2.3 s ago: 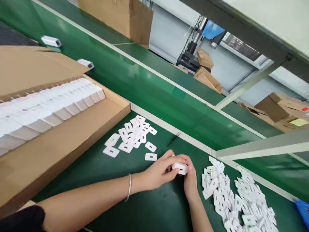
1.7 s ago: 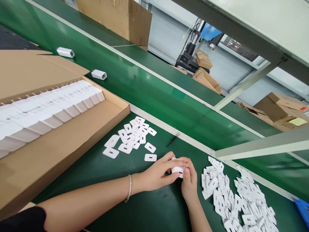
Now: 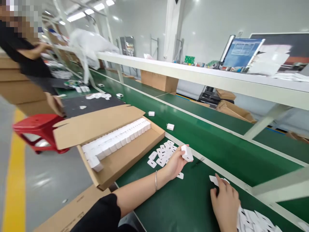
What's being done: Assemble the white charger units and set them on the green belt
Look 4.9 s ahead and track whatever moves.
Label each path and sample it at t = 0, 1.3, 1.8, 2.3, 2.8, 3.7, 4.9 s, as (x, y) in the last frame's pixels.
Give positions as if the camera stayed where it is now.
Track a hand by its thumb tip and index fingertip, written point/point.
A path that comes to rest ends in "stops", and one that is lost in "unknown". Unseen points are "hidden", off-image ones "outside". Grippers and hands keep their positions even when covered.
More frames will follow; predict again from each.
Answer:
white charger: (170, 127) (170, 127) (170, 127) (228, 161) (202, 180) (198, 172) (201, 174)
left hand: (186, 150)/(188, 146) (117, 156)/(119, 151) (193, 156)/(197, 152) (220, 163)/(223, 156) (196, 185)/(201, 172) (197, 181)/(199, 170) (198, 177)/(205, 174)
right hand: (218, 186)/(217, 175) (205, 183)/(204, 179) (204, 186)/(201, 181) (203, 188)/(201, 182) (206, 184)/(205, 180) (203, 185)/(203, 184) (203, 183)/(202, 175)

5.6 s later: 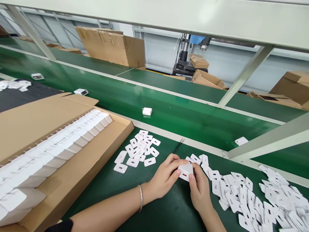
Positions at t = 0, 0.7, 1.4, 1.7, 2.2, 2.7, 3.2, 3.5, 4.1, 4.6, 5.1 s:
white charger: (185, 171) (185, 171) (185, 168) (185, 165) (184, 166) (181, 165) (179, 164) stops
white charger: (147, 111) (147, 111) (147, 111) (147, 111) (147, 111) (225, 139) (198, 148) (173, 166) (162, 173) (166, 164) (166, 161)
white slotted end cover: hidden hidden hidden hidden hidden hidden (188, 162) (191, 163) (189, 167) (188, 169) (188, 175)
left hand: (181, 169)/(189, 162) (181, 168)/(189, 166) (184, 168)/(185, 163) (183, 164)/(185, 160) (183, 154)/(187, 152) (216, 136)/(215, 131) (190, 147)/(188, 141) (174, 167)/(172, 152) (173, 174)/(173, 162) (169, 169)/(170, 155) (173, 164)/(169, 155)
right hand: (189, 172)/(186, 171) (188, 169)/(185, 170) (186, 170)/(184, 166) (185, 166)/(184, 163) (180, 168)/(184, 164) (191, 166)/(188, 158) (190, 163)/(190, 157) (193, 164)/(192, 160) (189, 167)/(189, 169) (188, 170)/(186, 165) (185, 175)/(187, 170)

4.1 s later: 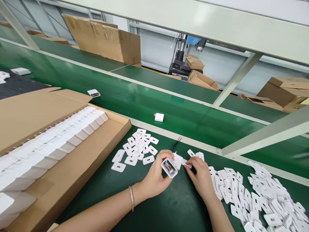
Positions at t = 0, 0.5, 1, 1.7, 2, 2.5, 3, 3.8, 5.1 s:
white charger: (169, 168) (167, 159) (167, 156) (164, 157) (173, 164) (177, 170) (177, 169) (181, 172) (183, 171)
white slotted end cover: (186, 164) (186, 166) (186, 171) (188, 167) (193, 161) (180, 172) (180, 174) (181, 178) hidden
left hand: (172, 171)/(173, 159) (168, 166)/(169, 152) (172, 161)/(168, 152) (170, 161)/(167, 150) (170, 168)/(176, 157) (174, 172)/(184, 166) (178, 175)/(184, 163) (178, 176)/(187, 170) (181, 176)/(179, 167)
right hand: (186, 164)/(186, 165) (186, 166)/(184, 162) (183, 172)/(185, 166) (188, 166)/(190, 164) (192, 164)/(195, 162) (184, 177)/(182, 168) (183, 177)/(181, 168) (187, 176)/(181, 166) (187, 176)/(183, 169)

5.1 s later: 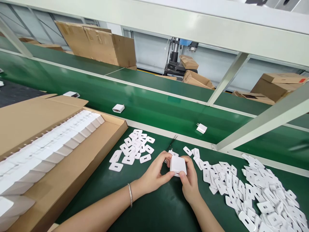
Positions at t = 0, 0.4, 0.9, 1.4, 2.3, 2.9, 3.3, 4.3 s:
white charger: (173, 155) (173, 159) (173, 163) stops
white charger: (178, 166) (178, 164) (174, 158) stops
white charger: (118, 108) (118, 108) (118, 108) (118, 108) (173, 127) (187, 147) (180, 164) (149, 154)
black tweezers: (172, 142) (172, 142) (172, 142) (172, 142) (172, 142) hidden hidden (195, 136)
left hand: (176, 170)/(174, 162) (175, 169)/(174, 160) (172, 162)/(173, 152) (170, 160)/(172, 149) (176, 126)/(176, 123) (186, 138)/(191, 138) (178, 153)/(184, 150) (156, 155)/(159, 143)
right hand: (181, 169)/(178, 164) (176, 169)/(177, 161) (176, 164)/(177, 152) (186, 156)/(186, 149) (187, 156)/(186, 154) (186, 155)/(185, 154) (186, 155)/(186, 152) (190, 136)/(188, 136)

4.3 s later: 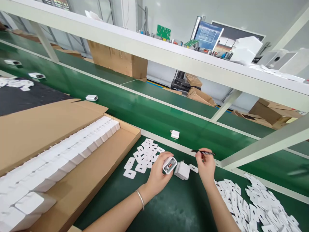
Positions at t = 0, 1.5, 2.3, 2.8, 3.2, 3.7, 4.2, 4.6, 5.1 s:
white charger: (169, 165) (181, 176) (181, 177) (180, 176) (180, 176) (179, 177) (176, 173) (172, 167) (178, 172)
black tweezers: (203, 152) (203, 191) (210, 191) (203, 196) (202, 195) (204, 195) (218, 182) (189, 170) (188, 161)
left hand: (169, 166)/(173, 155) (175, 175)/(186, 164) (176, 177)/(186, 167) (176, 178)/(184, 168) (177, 178)/(184, 168) (177, 178)/(184, 168) (172, 174)/(178, 163) (172, 170)/(172, 162) (176, 174)/(179, 169)
right hand: (198, 152)/(196, 151) (198, 188)/(195, 188) (204, 187)/(203, 186) (194, 192)/(192, 189) (194, 191)/(193, 189) (196, 192)/(195, 188) (210, 177)/(207, 175) (198, 176)/(187, 163) (199, 172)/(198, 167)

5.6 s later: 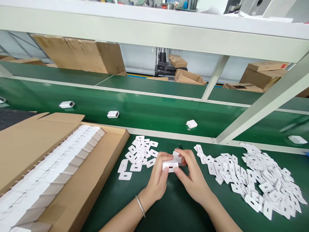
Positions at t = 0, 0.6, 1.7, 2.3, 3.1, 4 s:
white charger: (169, 166) (172, 165) (179, 164) (181, 157) (180, 155) (179, 155)
left hand: (166, 166)/(172, 160) (169, 162)/(178, 160) (178, 172)/(173, 154) (178, 168)/(175, 151) (176, 160)/(177, 150) (176, 166)/(175, 145)
right hand: (175, 166)/(173, 153) (177, 161)/(171, 160) (180, 170)/(179, 155) (180, 165)/(183, 152) (183, 161)/(183, 150) (194, 149)/(190, 133)

